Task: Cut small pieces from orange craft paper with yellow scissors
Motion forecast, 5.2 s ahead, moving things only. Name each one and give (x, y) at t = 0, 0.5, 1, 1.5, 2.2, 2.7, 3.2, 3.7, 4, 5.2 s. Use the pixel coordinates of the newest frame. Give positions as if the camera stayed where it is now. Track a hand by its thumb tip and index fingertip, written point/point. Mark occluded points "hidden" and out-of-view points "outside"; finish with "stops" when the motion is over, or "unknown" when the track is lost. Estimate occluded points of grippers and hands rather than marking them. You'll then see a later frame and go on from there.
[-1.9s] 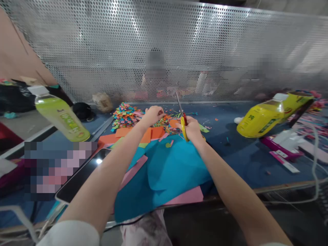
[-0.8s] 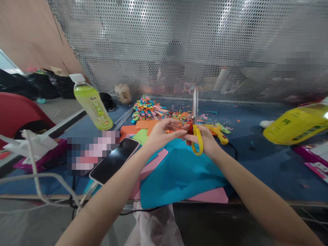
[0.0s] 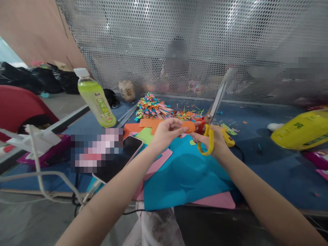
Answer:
yellow and red handled scissors: (209, 121) (201, 128) (197, 131) (196, 131) (197, 132) (196, 132) (200, 126) (205, 122) (201, 131) (196, 130)
small orange paper piece: (189, 127) (181, 118) (178, 117) (179, 117) (178, 117) (176, 116) (176, 119) (177, 121) (177, 120) (177, 118)
left hand: (193, 130)/(185, 126) (183, 119)/(178, 119) (180, 114)/(178, 118) (182, 116)/(179, 119) (178, 116)/(176, 117) (177, 115)/(176, 116) (176, 117)/(177, 119) (177, 125)/(178, 116) (175, 122)/(174, 114) (177, 117)/(174, 108)
right hand: (187, 134)/(192, 129) (189, 135)/(191, 129) (186, 141)/(190, 138) (185, 141)/(191, 138) (186, 141)/(191, 140) (186, 141)/(193, 142) (191, 132)/(200, 137) (200, 127)/(205, 129) (197, 130)/(205, 133) (189, 135)/(191, 141)

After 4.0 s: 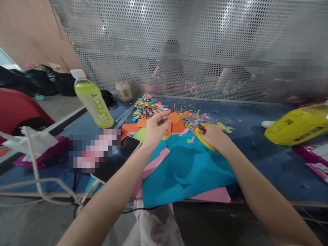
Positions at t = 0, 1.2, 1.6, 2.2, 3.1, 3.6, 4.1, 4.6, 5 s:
small orange paper piece: (173, 118) (173, 116) (174, 116) (173, 116) (172, 115) (171, 115) (170, 115) stops
left hand: (172, 120)/(171, 113) (172, 116)/(170, 107) (172, 115)/(169, 110) (172, 116)/(168, 111) (170, 115)/(167, 110) (170, 114)/(166, 109) (169, 113)/(164, 109) (167, 112)/(163, 108) (167, 111)/(163, 108)
right hand: (193, 128)/(201, 131) (185, 133)/(187, 139) (185, 134)/(187, 139) (184, 134)/(189, 140) (184, 135)/(190, 141) (184, 135)/(191, 141) (185, 136)/(191, 142) stops

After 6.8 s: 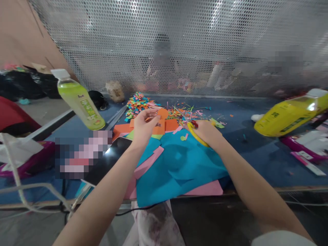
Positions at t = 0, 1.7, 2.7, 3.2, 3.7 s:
yellow and red handled scissors: (190, 125) (193, 117) (199, 116) (193, 117) (194, 117)
small orange paper piece: (162, 114) (175, 124) stops
left hand: (162, 116)/(157, 111) (180, 126)/(176, 133) (178, 124)/(175, 124) (178, 127)/(175, 126) (179, 128)/(175, 126)
right hand: (185, 125)/(193, 130) (179, 128)/(180, 123) (180, 130)/(183, 121) (179, 131)/(180, 122) (179, 131)/(180, 122)

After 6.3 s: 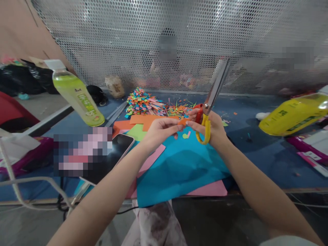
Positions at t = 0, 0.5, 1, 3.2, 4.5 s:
yellow and red handled scissors: (207, 111) (202, 111) (205, 109) (192, 117) (186, 128)
small orange paper piece: (184, 122) (181, 125) (183, 123) (168, 110) (164, 108)
left hand: (184, 126)/(185, 127) (188, 130)/(180, 132) (186, 123)/(183, 128) (174, 112)/(170, 114) (171, 106)/(167, 111)
right hand: (185, 123)/(191, 116) (185, 125)/(190, 119) (186, 121)/(192, 117) (179, 128)/(183, 126) (175, 139)/(177, 135)

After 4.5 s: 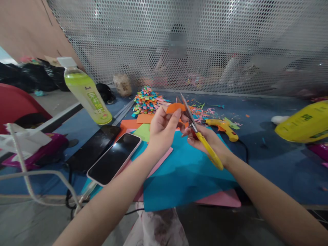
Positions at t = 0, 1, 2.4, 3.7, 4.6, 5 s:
yellow and red handled scissors: (196, 131) (198, 129) (202, 128) stops
left hand: (184, 107)/(179, 112) (185, 108)/(176, 113) (182, 111)/(172, 114) (180, 109)/(180, 114) (182, 110)/(174, 117) (180, 110)/(174, 117)
right hand: (184, 142)/(186, 137) (185, 141)/(193, 140) (192, 139)/(204, 140) stops

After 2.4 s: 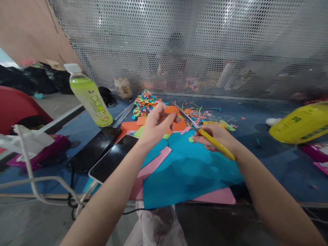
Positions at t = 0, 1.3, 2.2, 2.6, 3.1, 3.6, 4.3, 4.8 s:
small orange paper piece: (172, 111) (173, 113) (174, 113) (174, 113) (173, 114) (175, 115) (177, 116) (175, 113)
left hand: (179, 113)/(170, 116) (177, 112)/(178, 116) (179, 112)/(171, 119) (177, 112)/(172, 119) (176, 112)/(174, 118) (178, 113)/(176, 118) (179, 114)/(177, 120) (175, 113)/(173, 116)

